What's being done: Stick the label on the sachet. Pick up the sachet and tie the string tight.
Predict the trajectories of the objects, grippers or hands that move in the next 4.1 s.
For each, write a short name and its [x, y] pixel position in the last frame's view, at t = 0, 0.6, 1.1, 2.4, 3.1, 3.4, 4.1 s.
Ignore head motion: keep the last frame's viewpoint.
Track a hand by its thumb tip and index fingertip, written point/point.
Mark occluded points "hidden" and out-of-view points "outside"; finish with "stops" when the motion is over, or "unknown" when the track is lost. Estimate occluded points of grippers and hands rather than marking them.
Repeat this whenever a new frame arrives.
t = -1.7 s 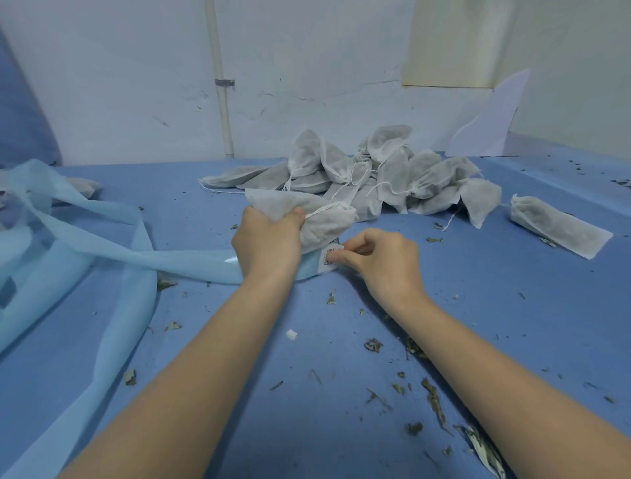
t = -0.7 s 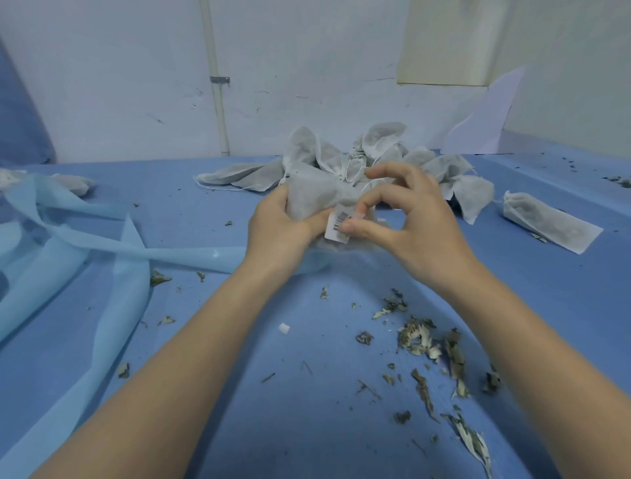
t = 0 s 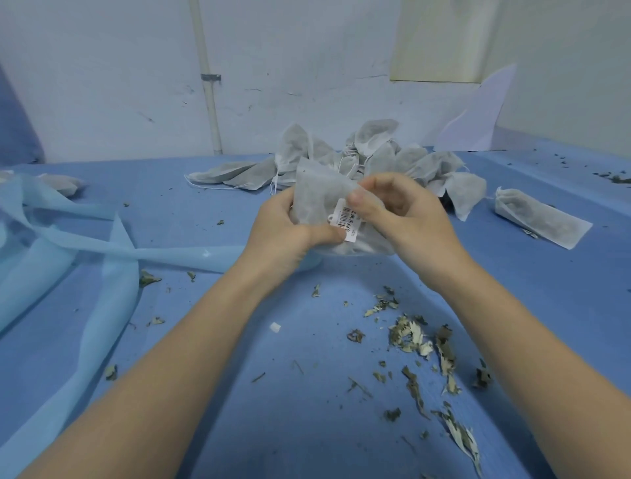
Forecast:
white drawstring herb sachet: [333, 209] [322, 220] [168, 83] hidden hidden hidden hidden
white drawstring herb sachet: [351, 195] [351, 195] [351, 195] [329, 213] [377, 243] [363, 275] [262, 287]
small white barcode label: [346, 219] [322, 218] [169, 74] hidden hidden hidden hidden
left hand: [348, 236]/[338, 203] [320, 197]/[314, 209] [265, 189]/[285, 209] [359, 210]/[356, 189] [340, 224]/[352, 214] [324, 234]/[327, 213] [382, 237]/[372, 244]
right hand: [345, 195]/[352, 189] [329, 212]/[357, 171] [234, 105]/[244, 111] [415, 198]/[405, 192] [423, 184]/[399, 210] [389, 208]/[384, 256] [378, 207]/[377, 217]

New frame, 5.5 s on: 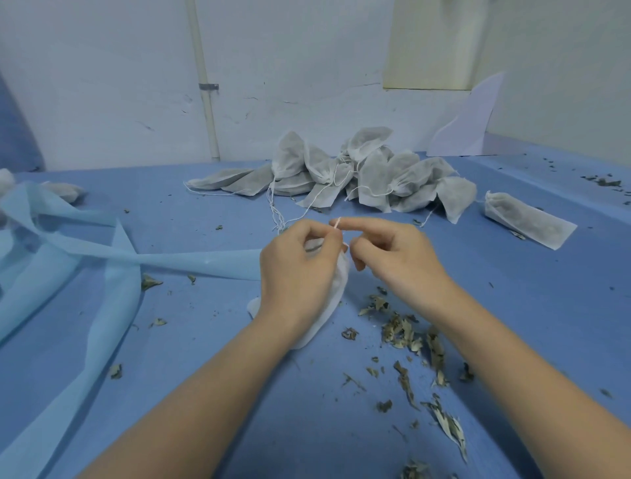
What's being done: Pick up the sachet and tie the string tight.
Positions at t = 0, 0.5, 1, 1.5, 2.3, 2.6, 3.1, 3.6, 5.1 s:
white drawstring herb sachet: [327, 296] [326, 301] [242, 292] [322, 304] [325, 304] [346, 326] [356, 306] [366, 252] [326, 230]
left hand: [337, 228]/[344, 238] [352, 228]/[365, 235] [339, 235]/[342, 244] [338, 226]/[341, 218] [340, 216]/[351, 226] [330, 211]/[337, 215] [326, 196]/[331, 202] [373, 235]/[369, 241] [318, 210]/[313, 216]
right hand: [352, 242]/[326, 222] [348, 235]/[345, 249] [346, 240]/[341, 243] [348, 233]/[341, 237] [347, 223]/[338, 229] [344, 219]/[345, 229] [353, 204]/[353, 211] [408, 190]/[406, 196] [359, 201]/[348, 196]

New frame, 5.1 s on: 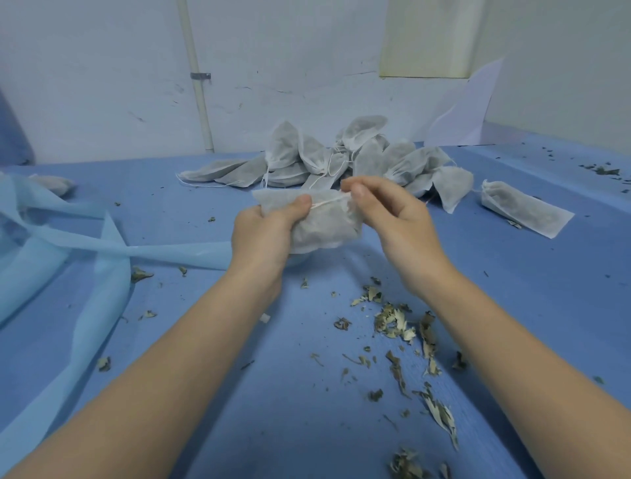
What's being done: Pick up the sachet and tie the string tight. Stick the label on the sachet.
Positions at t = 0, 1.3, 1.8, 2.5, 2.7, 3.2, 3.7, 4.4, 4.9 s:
white drawstring herb sachet: [317, 220] [277, 214] [276, 213] [273, 201] [292, 199] [310, 212] [314, 219] [283, 221] hidden
small white barcode label: hidden [304, 249] [301, 248] [306, 226] [311, 221] [318, 219] [329, 220] [284, 204] hidden
label roll with light blue backing strip: [296, 259] [282, 254] [280, 255] [283, 245] stops
left hand: [309, 199]/[305, 205] [257, 190]/[240, 203] [253, 191]/[236, 205] [266, 181]/[247, 182] [302, 195]/[289, 190] [310, 207]/[313, 195] [340, 243]/[318, 208] [271, 182]/[273, 201] [218, 169]/[250, 194]
right hand: [351, 189]/[339, 185] [299, 250]/[306, 229] [295, 240]/[311, 244] [294, 240]/[310, 227] [303, 226]/[320, 218] [308, 221]/[329, 186] [318, 191]/[326, 192] [288, 213]/[316, 188] [170, 84]/[194, 93]

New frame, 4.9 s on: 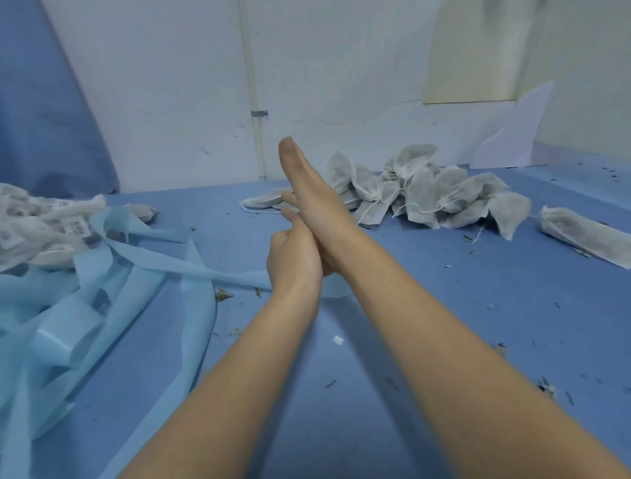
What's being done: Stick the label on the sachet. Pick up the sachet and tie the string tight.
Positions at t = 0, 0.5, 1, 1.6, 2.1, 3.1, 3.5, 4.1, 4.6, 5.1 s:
white drawstring herb sachet: hidden hidden [481, 196] [491, 215] [447, 266] [376, 286] [376, 288] [372, 293] stops
left hand: [300, 205]/[323, 226] [469, 258]/[486, 264] [482, 217]/[474, 207] [483, 218]/[479, 208] [399, 224]/[406, 226] [479, 244]/[475, 258] [459, 237]/[465, 241] [457, 237]/[460, 248] [436, 239]/[455, 251] [463, 242]/[467, 251]
right hand: [274, 140]/[280, 141] [463, 218]/[458, 209] [526, 235]/[530, 226] [512, 226]/[505, 211] [503, 219]/[482, 260] [492, 221]/[493, 269] [493, 248]/[475, 233] [468, 259]/[433, 230] [450, 250]/[450, 257] [471, 235]/[472, 257]

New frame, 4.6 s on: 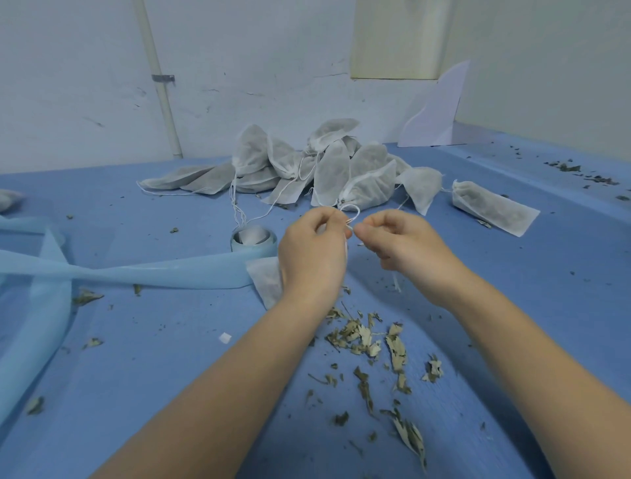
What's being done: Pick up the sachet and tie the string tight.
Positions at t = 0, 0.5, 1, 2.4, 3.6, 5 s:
white drawstring herb sachet: [268, 281] [269, 280] [262, 285] [344, 276] [373, 236] [225, 211]
left hand: [337, 215]/[353, 227] [360, 217]/[365, 226] [344, 212]/[348, 224] [335, 194]/[346, 206] [357, 226]/[356, 227] [205, 201]/[207, 199]
right hand: [352, 227]/[353, 234] [368, 209]/[370, 232] [357, 222]/[353, 227] [350, 206]/[349, 215] [384, 199]/[383, 202] [241, 267]/[239, 234]

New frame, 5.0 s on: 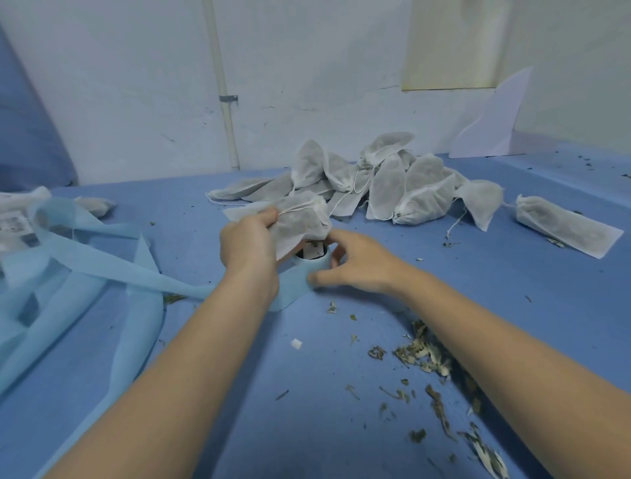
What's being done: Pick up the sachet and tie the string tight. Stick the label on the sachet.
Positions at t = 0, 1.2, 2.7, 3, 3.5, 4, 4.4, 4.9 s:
white drawstring herb sachet: [294, 223] [312, 223] [360, 220] [350, 214] [329, 210] [351, 220] [364, 225] [344, 226]
small white barcode label: hidden [336, 268] [374, 219] [353, 207] [332, 199] [364, 218] [377, 220] [347, 213]
label roll with light blue backing strip: [311, 265] [320, 270] [338, 278] stops
left hand: [278, 215]/[277, 212] [287, 210]/[275, 212] [357, 210]/[364, 197] [344, 195]/[342, 193] [317, 184]/[310, 188] [359, 199]/[350, 201] [371, 229]/[371, 212] [341, 202]/[339, 219]
right hand: [306, 277]/[304, 245] [333, 263]/[347, 261] [363, 217]/[388, 184] [365, 208]/[395, 176] [348, 259]/[354, 257] [360, 235]/[360, 194] [370, 243]/[363, 201] [362, 215]/[376, 206]

